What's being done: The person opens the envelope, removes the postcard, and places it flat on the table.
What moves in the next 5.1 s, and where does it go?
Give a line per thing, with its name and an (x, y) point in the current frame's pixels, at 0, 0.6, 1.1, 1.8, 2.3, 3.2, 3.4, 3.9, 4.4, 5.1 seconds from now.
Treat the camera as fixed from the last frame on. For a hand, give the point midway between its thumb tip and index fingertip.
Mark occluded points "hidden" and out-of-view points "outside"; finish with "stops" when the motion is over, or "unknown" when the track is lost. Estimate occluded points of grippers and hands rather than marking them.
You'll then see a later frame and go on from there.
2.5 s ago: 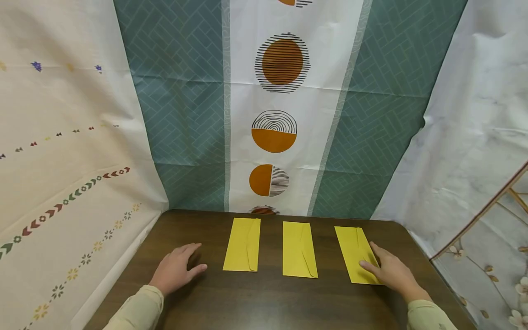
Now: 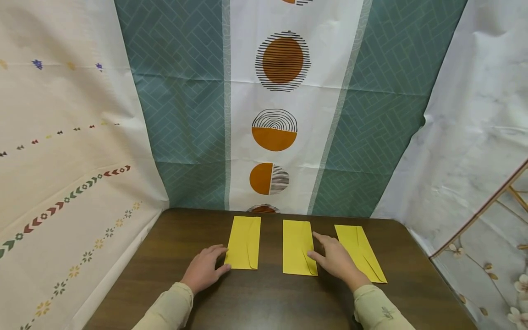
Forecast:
right hand: (309, 244) (287, 245) (274, 247) (257, 246) (251, 244) (245, 252) (247, 251) (250, 250) (258, 246) (263, 246)

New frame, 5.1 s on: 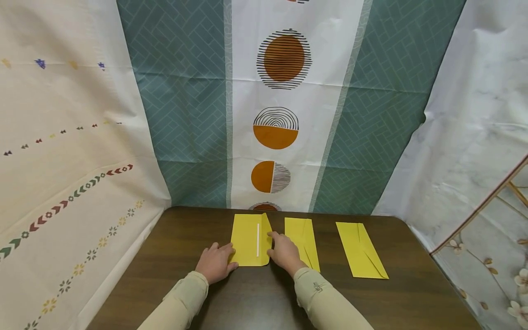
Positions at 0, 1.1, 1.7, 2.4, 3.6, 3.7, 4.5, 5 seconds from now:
left hand: (234, 260) (239, 256) (248, 250) stops
right hand: (266, 244) (263, 246) (264, 244) (264, 244) (261, 241) (260, 240) (257, 237) (256, 240)

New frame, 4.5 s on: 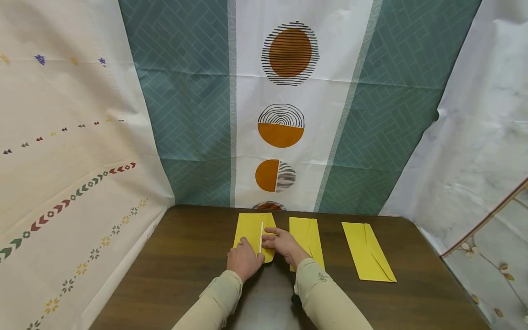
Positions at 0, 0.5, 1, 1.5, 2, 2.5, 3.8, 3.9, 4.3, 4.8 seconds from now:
yellow envelope: (252, 237) (250, 236) (250, 237) (251, 237) (251, 237) (250, 238) (250, 239) (250, 239) (250, 238) (241, 237)
white postcard with red design: (262, 237) (261, 236) (261, 235) (262, 237) (263, 237) (265, 240) (269, 244) (272, 244) (278, 241) (281, 237)
left hand: (251, 252) (250, 252) (250, 252) (251, 253) (251, 253) (253, 255) (252, 256) (253, 256) (250, 255) (239, 254)
right hand: (261, 237) (259, 240) (262, 238) (262, 238) (264, 240) (267, 244) (278, 247) (281, 247) (288, 244) (291, 241)

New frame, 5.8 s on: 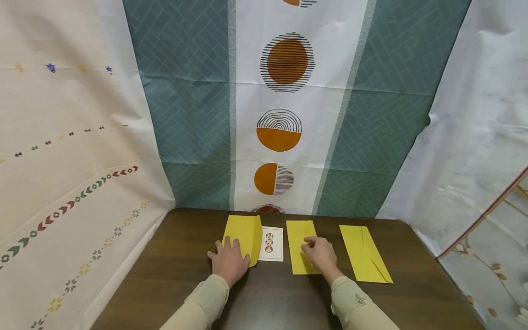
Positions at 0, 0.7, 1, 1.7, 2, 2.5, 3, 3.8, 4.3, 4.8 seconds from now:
left hand: (239, 250) (275, 251) (286, 257) (296, 265) (297, 268) stops
right hand: (302, 243) (323, 244) (320, 246) (318, 247) (317, 248) (316, 249) (312, 252) (317, 250) (324, 253) (322, 256)

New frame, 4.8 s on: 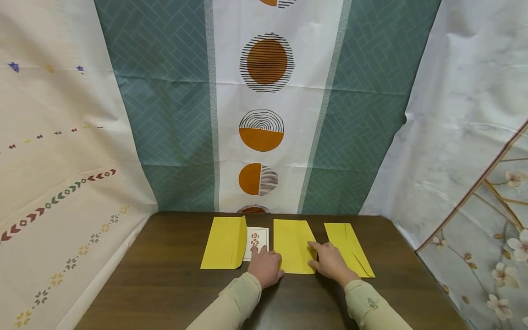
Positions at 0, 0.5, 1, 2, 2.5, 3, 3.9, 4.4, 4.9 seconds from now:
left hand: (279, 269) (289, 258) (292, 254) stops

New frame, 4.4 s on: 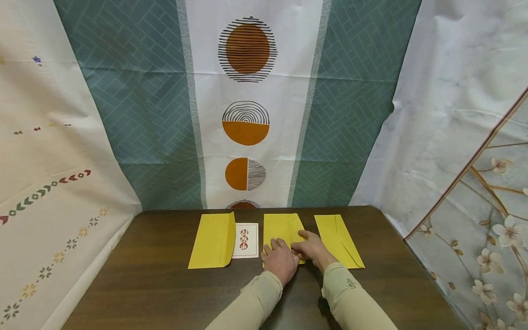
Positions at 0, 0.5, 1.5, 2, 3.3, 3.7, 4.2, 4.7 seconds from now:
blue postcard with white text: hidden hidden hidden hidden (292, 237) (299, 236) (314, 234) (312, 236)
left hand: (285, 249) (285, 249) (283, 249) (282, 249) (282, 259) stops
right hand: (293, 239) (293, 239) (294, 236) (298, 236) (297, 238) (310, 237) (325, 238) (325, 239)

